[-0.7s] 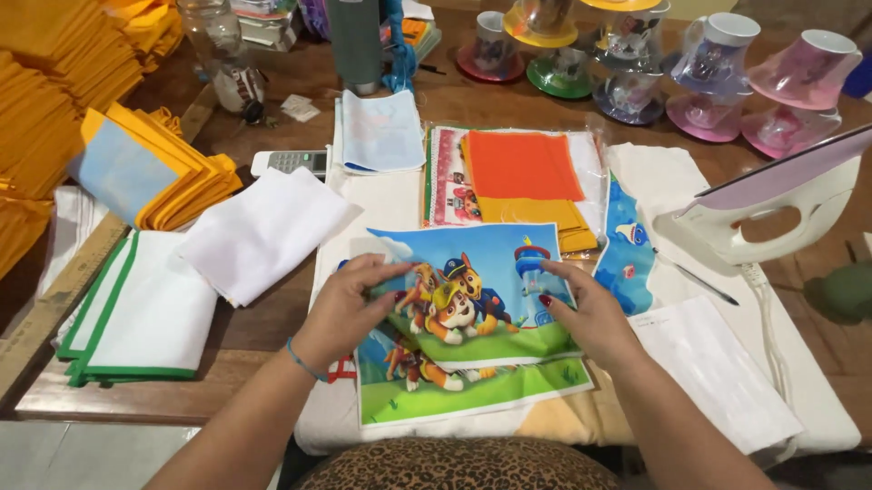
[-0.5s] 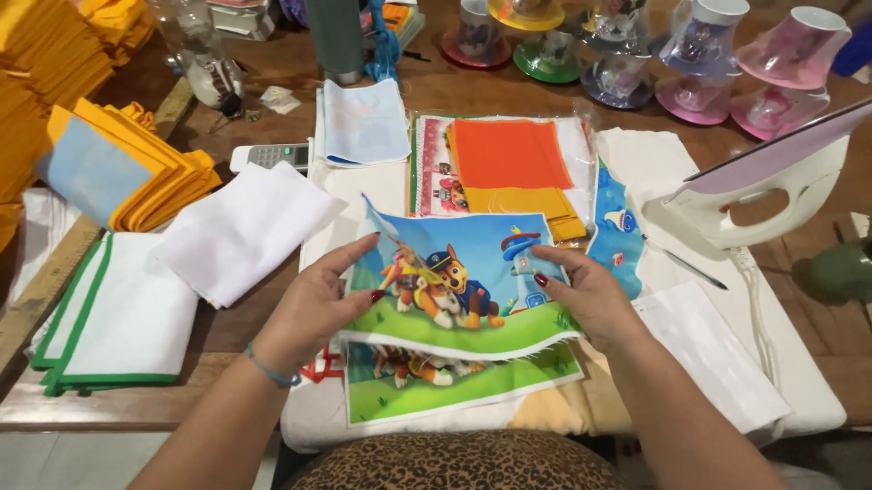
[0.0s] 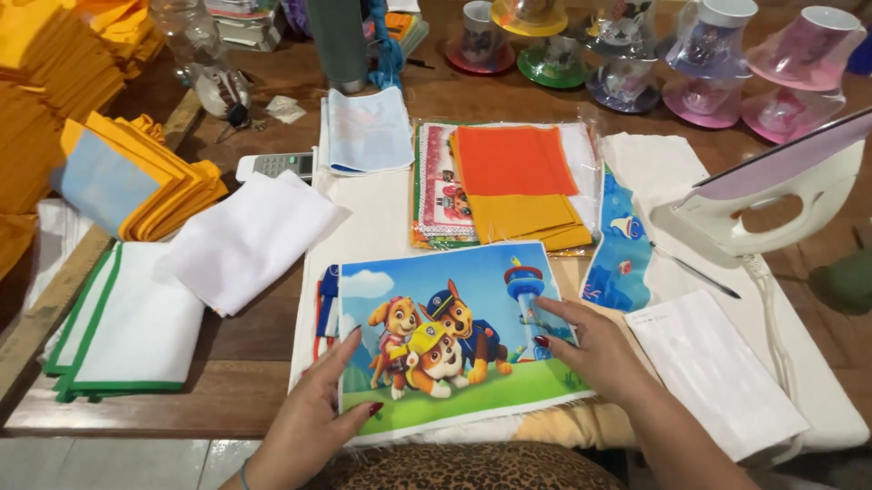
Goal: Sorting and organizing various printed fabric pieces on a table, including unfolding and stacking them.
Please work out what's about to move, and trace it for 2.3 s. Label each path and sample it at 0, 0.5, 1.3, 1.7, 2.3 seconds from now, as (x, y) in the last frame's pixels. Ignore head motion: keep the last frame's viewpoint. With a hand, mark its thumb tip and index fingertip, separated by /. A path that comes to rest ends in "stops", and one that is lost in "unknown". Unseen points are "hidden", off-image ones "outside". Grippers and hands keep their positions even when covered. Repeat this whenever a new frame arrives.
left hand: (375, 405)/(359, 327) (378, 412)/(364, 337) (362, 398)/(355, 347) (376, 410)/(384, 369) (378, 386)/(388, 330)

